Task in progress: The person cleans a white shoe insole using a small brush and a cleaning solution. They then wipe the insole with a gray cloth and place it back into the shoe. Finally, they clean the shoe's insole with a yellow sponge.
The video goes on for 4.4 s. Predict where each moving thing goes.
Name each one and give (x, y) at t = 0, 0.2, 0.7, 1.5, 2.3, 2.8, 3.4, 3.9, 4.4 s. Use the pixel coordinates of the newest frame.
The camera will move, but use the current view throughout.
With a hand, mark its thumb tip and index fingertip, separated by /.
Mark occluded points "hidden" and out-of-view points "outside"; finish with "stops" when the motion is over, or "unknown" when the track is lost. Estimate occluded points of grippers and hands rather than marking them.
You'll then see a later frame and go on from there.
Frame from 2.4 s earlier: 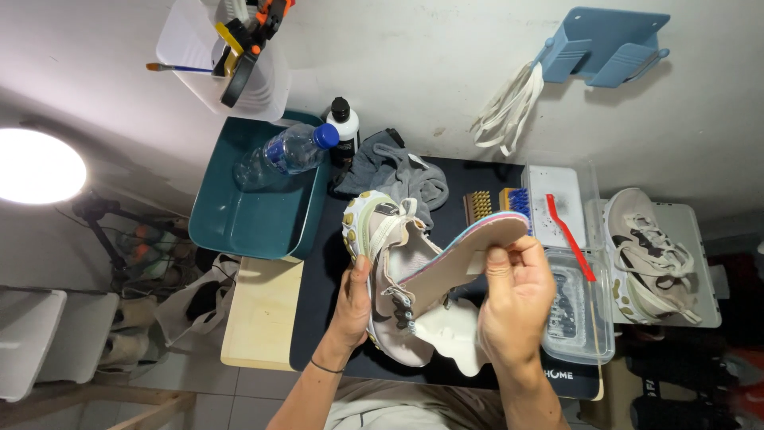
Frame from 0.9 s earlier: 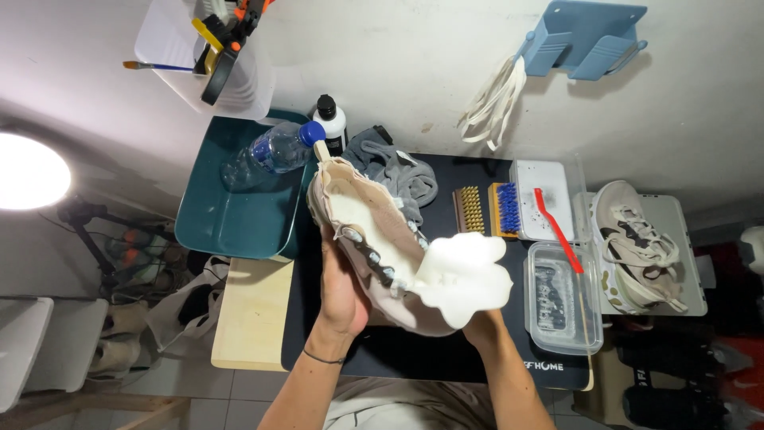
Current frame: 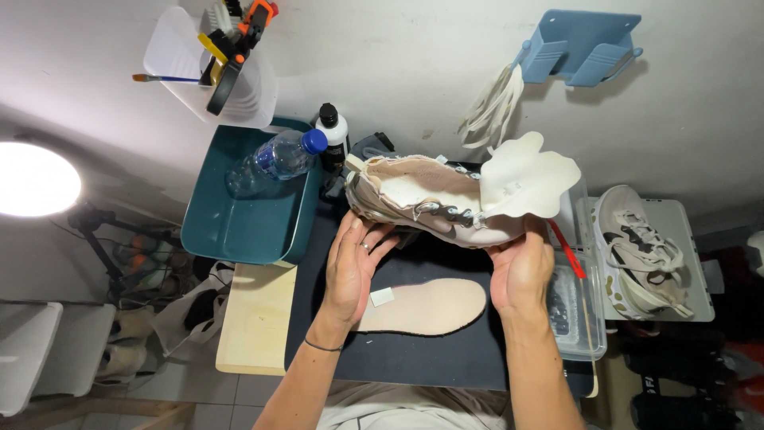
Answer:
unlaced beige sneaker: (439, 203) (449, 205) (473, 189) (443, 210) (406, 207) stops
gray cloth: (372, 150) (372, 150) (375, 189) (372, 162) stops
left hand: (359, 221)/(366, 192) (362, 225)/(358, 196) (400, 250)/(398, 206) (393, 253)/(372, 224) (359, 246)/(327, 233) (371, 254)/(327, 228) (367, 257)/(324, 234) (359, 283)/(351, 260) (396, 312)/(386, 296)
right hand: (534, 215)/(520, 202) (540, 221)/(525, 207) (554, 217)/(544, 206) (538, 203)/(530, 192) (489, 182)/(484, 172) (467, 191)/(482, 167) (457, 235)/(465, 210) (434, 272)/(429, 264) (429, 314)/(434, 298)

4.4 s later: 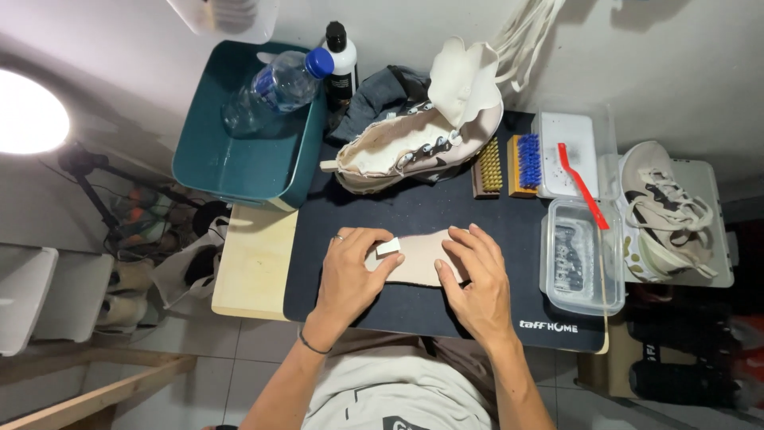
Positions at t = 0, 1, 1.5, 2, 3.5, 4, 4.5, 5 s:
beige insole: (415, 259) (409, 265) (410, 268) (411, 271) (432, 274) stops
wooden brush with blue bristles: (524, 165) (524, 165) (524, 165) (524, 165) (524, 165) (514, 178) (542, 191) (574, 211)
left hand: (402, 258)/(392, 241) (386, 256)/(389, 240) (386, 261)/(391, 245) (378, 252)/(379, 236) (474, 253)/(480, 235) (503, 221)/(503, 209) (527, 211)/(512, 196) (563, 244)/(538, 213)
right hand: (438, 261)/(444, 244) (440, 252)/(438, 243) (423, 234)/(425, 243) (457, 217)/(442, 233) (522, 205)/(517, 144) (520, 202)/(513, 139) (522, 226)/(556, 148) (633, 236)/(627, 212)

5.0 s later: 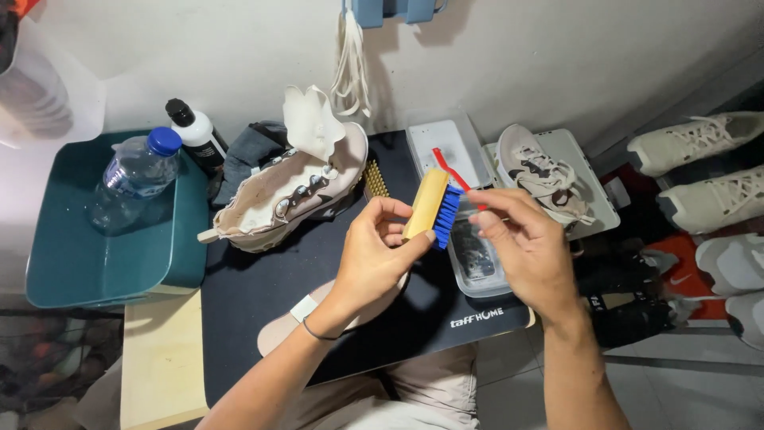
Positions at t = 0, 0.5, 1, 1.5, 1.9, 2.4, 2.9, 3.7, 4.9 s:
wooden brush with blue bristles: (433, 208) (485, 228) (474, 243) (468, 257) (476, 244) (477, 243) (471, 243) (464, 253) (410, 252)
left hand: (434, 240)/(410, 218) (484, 276)/(461, 232) (459, 266)/(452, 278) (452, 272)/(454, 292) (452, 272)/(455, 293) (452, 271)/(454, 294) (452, 272)/(454, 295) (447, 276)/(436, 239) (353, 330)/(325, 265)
right hand: (479, 215)/(469, 195) (468, 241)/(494, 223) (465, 254)/(481, 239) (464, 274)/(477, 248) (469, 260)/(489, 235) (470, 258)/(491, 234) (466, 258)/(486, 233) (453, 267)/(474, 242) (435, 270)/(425, 234)

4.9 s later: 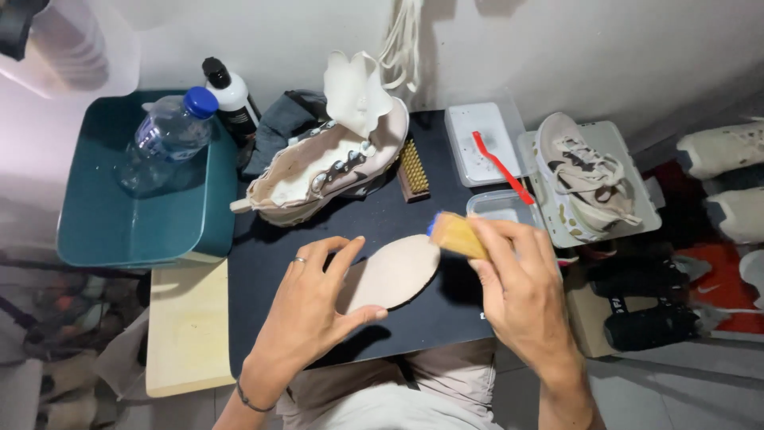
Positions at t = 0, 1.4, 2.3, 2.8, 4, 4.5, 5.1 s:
beige insole: (370, 284) (364, 284) (363, 283) (362, 284) (353, 290) (360, 285) (363, 281)
wooden brush with blue bristles: (460, 236) (348, 270) (399, 261) (394, 271) (360, 253) (390, 232) (383, 282)
left hand: (387, 312)/(360, 243) (343, 317)/(325, 280) (353, 320)/(325, 282) stops
right hand: (480, 258)/(474, 218) (327, 297)/(328, 272) (379, 278)/(382, 258) (374, 289)/(375, 274) (334, 273)/(339, 253) (367, 245)/(369, 225) (364, 298)/(361, 286)

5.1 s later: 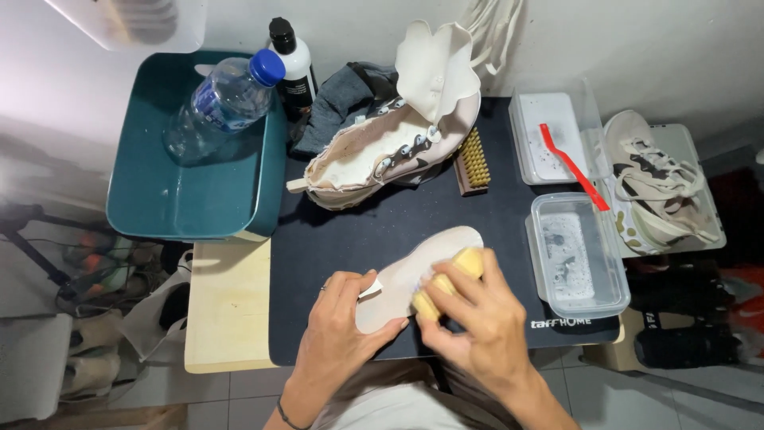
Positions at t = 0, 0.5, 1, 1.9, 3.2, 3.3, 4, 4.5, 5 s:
wooden brush with blue bristles: (449, 284) (461, 277) (477, 264) (411, 259) (445, 233) (417, 269) (479, 266) stops
right hand: (426, 298)/(425, 286) (433, 287)/(436, 276) (448, 274)/(454, 260) (387, 285)/(387, 265) (414, 250)/(418, 231) (390, 301)/(397, 275) (449, 274)/(454, 266) (452, 276)/(455, 263) (456, 278)/(457, 263)

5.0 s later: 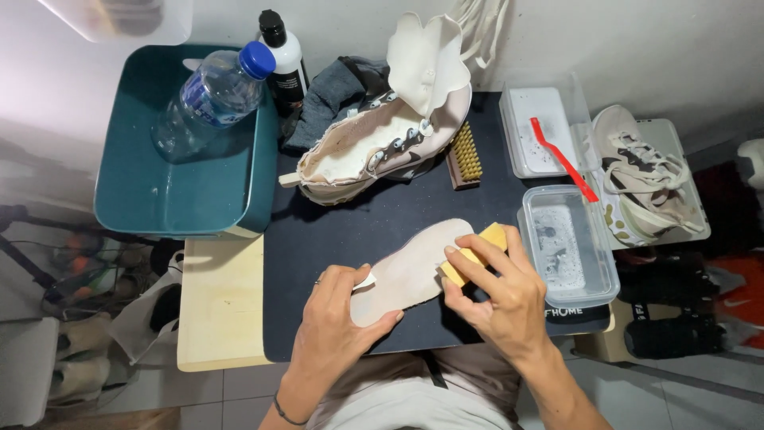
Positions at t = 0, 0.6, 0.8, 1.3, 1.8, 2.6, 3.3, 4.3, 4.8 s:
wooden brush with blue bristles: (474, 254) (466, 255) (472, 236) (435, 249) (429, 290) (442, 285) (483, 251) (405, 263) (426, 266)
right hand: (449, 270)/(451, 255) (436, 267)/(440, 256) (446, 241)/(446, 236) (410, 266)/(413, 253) (405, 320)/(406, 298) (418, 309)/(420, 293) (457, 260)/(456, 252) (378, 290)/(379, 271) (396, 288)/(398, 277)

